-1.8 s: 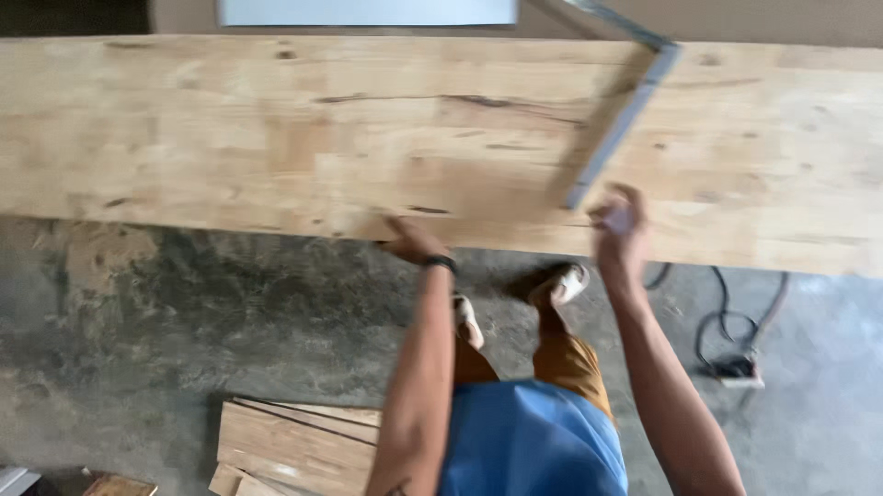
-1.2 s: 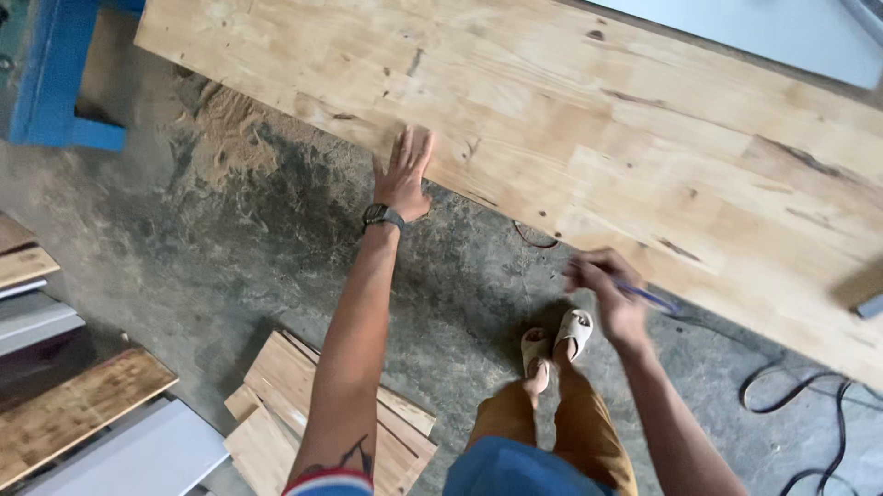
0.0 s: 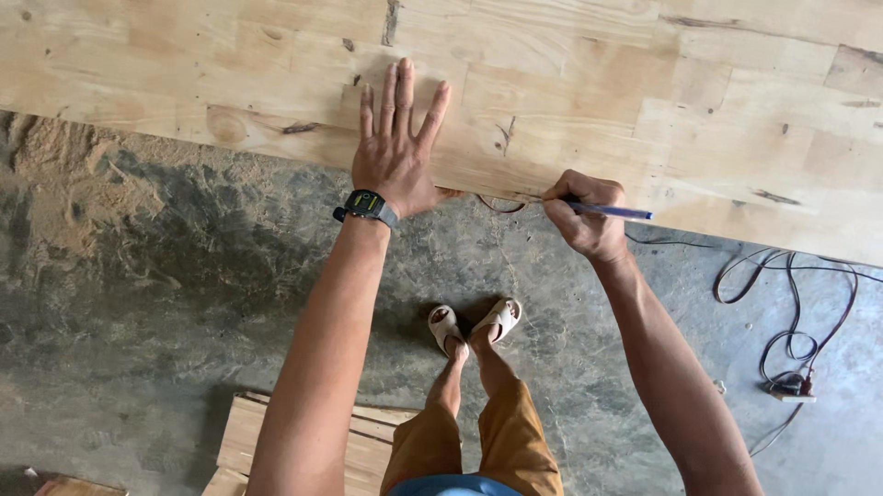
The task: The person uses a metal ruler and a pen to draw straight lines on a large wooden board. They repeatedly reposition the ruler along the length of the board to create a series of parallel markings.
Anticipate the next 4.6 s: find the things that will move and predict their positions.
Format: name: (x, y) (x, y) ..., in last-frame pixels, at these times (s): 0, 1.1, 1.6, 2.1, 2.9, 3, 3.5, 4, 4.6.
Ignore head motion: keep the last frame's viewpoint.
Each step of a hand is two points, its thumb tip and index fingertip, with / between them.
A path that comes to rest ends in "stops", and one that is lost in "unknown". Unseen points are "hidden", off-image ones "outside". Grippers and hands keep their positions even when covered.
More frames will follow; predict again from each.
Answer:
blue ballpoint pen: (596, 208) (596, 212) (601, 215) (637, 188) (233, 139) (236, 140) (241, 144) stops
left hand: (474, 196)/(445, 84) (468, 192)/(447, 82) (446, 186)/(439, 87) (455, 194)/(443, 84) (72, 100)/(122, 124) (83, 98)/(130, 121) (92, 99)/(129, 117) stops
right hand: (551, 202)/(548, 206) (552, 201)/(549, 204) (550, 205)/(550, 206) (564, 176)/(572, 175) (201, 137)/(194, 133) (203, 137)/(199, 134) (207, 140)/(205, 137) stops

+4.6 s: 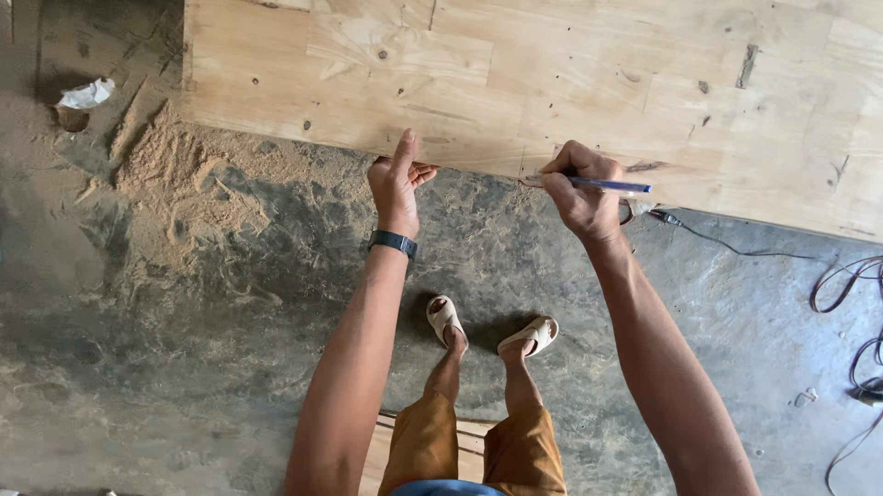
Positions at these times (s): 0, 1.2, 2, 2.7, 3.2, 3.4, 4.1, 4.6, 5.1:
blue ballpoint pen: (596, 183) outside outside outside outside outside outside outside outside
right hand: (546, 176)/(544, 173) outside outside outside outside outside outside outside outside

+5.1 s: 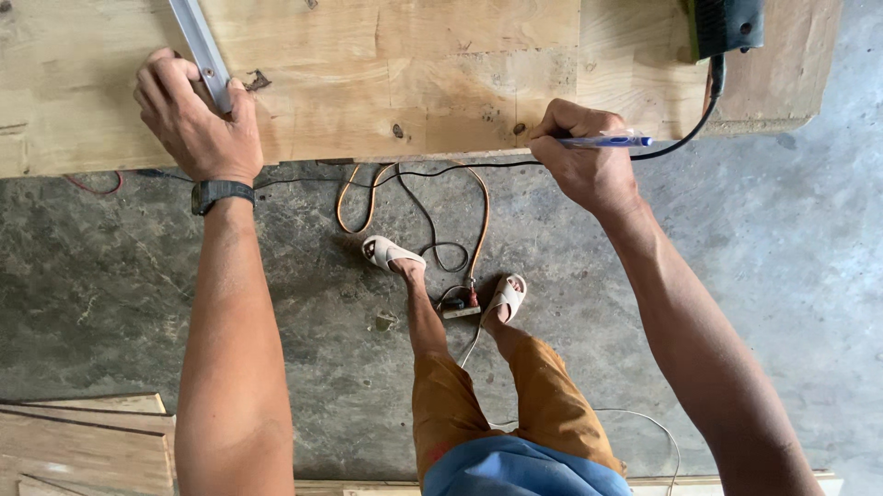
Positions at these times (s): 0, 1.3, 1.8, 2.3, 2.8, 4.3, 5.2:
metal L-shaped square ruler: (197, 34) (185, 1) outside outside outside outside outside
blue ballpoint pen: (596, 142) (632, 124) (556, 306) (186, 200) outside outside outside
left hand: (241, 87)/(198, 85) (235, 84)/(191, 83) (213, 78)/(182, 64) outside outside outside outside
right hand: (544, 144)/(549, 153) (558, 136)/(562, 140) (495, 289)/(489, 273) (165, 188)/(142, 204) outside outside outside

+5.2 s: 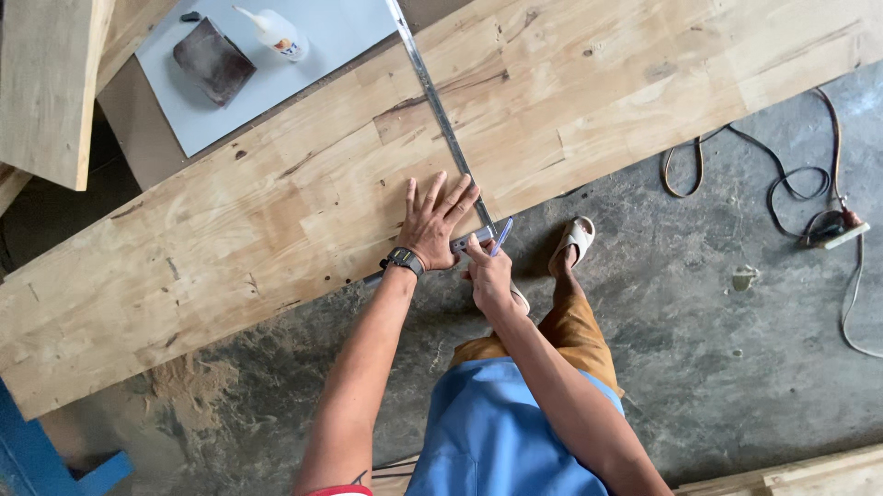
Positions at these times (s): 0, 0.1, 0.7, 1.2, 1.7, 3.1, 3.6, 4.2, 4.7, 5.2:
metal L-shaped square ruler: (450, 135) (449, 135) (445, 124) (443, 116) (444, 103) (449, 111) (452, 113) (453, 120) (441, 113) (286, 281)
blue ballpoint pen: (499, 240) (500, 239) (504, 237) (557, 153) (445, 14) (520, 132) (506, 152) (530, 203) (577, 214) outside
left hand: (450, 251)/(479, 189) (451, 250)/(479, 189) (455, 250)/(480, 189) (458, 253)/(480, 189) (460, 253)/(480, 189) (462, 252)/(481, 188) (461, 248)/(482, 188) (461, 249)/(482, 188) (453, 246)/(469, 219) (71, 386)/(164, 349)
right hand: (469, 236)/(473, 244) (471, 236)/(474, 244) (475, 236)/(478, 242) (520, 130)/(499, 136) (421, 22)/(415, 23) (486, 128)/(485, 138) (487, 150)/(481, 150) (508, 203)/(507, 205) (543, 207)/(539, 205) (829, 242)/outside

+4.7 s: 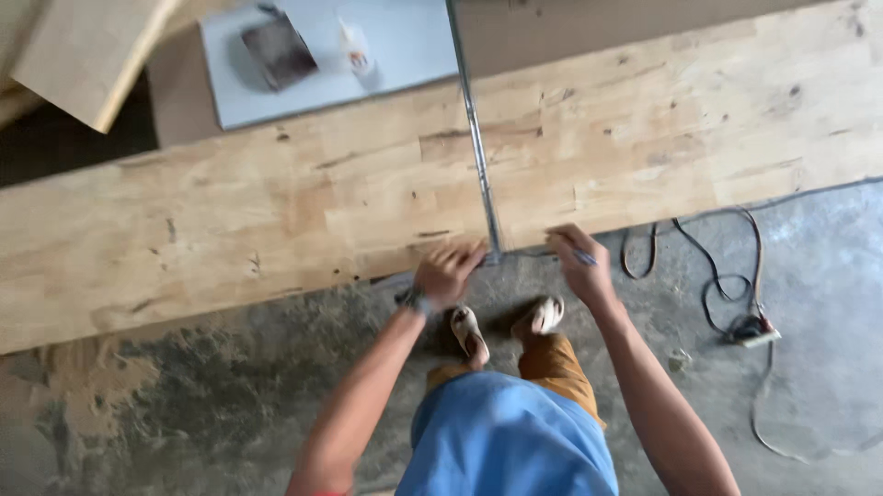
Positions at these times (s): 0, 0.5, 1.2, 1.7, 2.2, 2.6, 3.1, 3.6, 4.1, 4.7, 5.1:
metal L-shaped square ruler: (477, 149) (373, 234) (471, 169) (483, 174) stops
blue ballpoint pen: (579, 254) (830, 319) (524, 317) (612, 201) (619, 181) (618, 184) (618, 185) (621, 181) (624, 178) (621, 180) (617, 182)
left hand: (460, 265)/(481, 242) (192, 270)/(250, 269) (443, 87)/(446, 77) (458, 79)/(464, 64) (460, 78)/(462, 73) stops
right hand: (552, 242)/(548, 240) (777, 292)/(820, 280) (514, 301)/(517, 301) (591, 198)/(618, 184) (602, 187)/(617, 169) (603, 185)/(616, 173) (602, 185)/(616, 173) (609, 179)/(618, 167) (614, 177)/(620, 167) (611, 178)/(620, 167) (590, 182)/(609, 172)

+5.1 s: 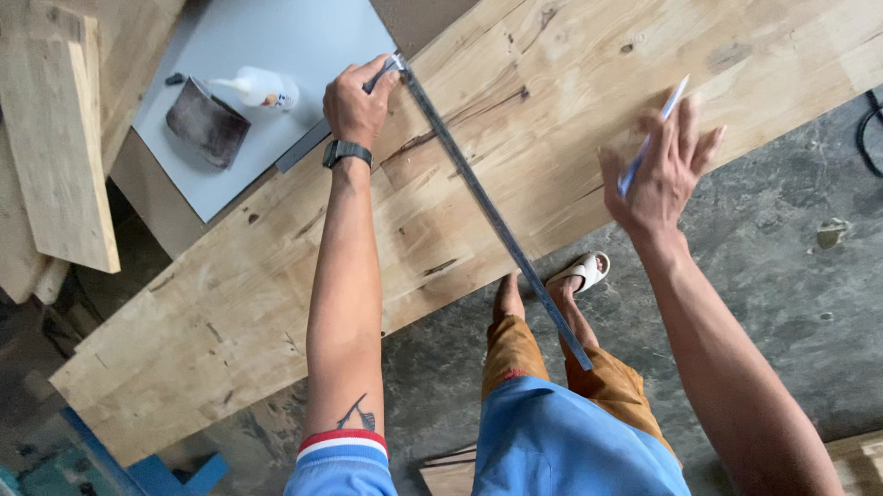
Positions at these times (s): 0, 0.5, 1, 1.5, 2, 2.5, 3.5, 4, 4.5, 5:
metal L-shaped square ruler: (469, 176) (459, 166) (466, 165) (462, 159) (459, 164) (458, 168) (462, 169) (451, 177) (471, 166) (471, 165)
blue ballpoint pen: (653, 136) (546, 295) (552, 308) (547, 296) (543, 301) (541, 301) (543, 301) (534, 310) (550, 296) (549, 296)
left hand: (391, 71)/(387, 53) (392, 71)/(383, 54) (393, 67)/(388, 49) (393, 64)/(387, 47) (392, 71)/(386, 56) (388, 78)/(383, 61) (389, 76)/(386, 59) (379, 86)/(379, 72) (395, 70)/(397, 52) (396, 72)/(397, 53)
right hand: (609, 151)/(638, 120) (523, 286)/(530, 282) (534, 295)/(539, 296) (541, 295)/(532, 287) (532, 303)/(524, 291) (541, 306)/(530, 289) (538, 302)/(533, 287) (524, 307)/(520, 296) (550, 303)/(538, 295) (550, 303)/(538, 292)

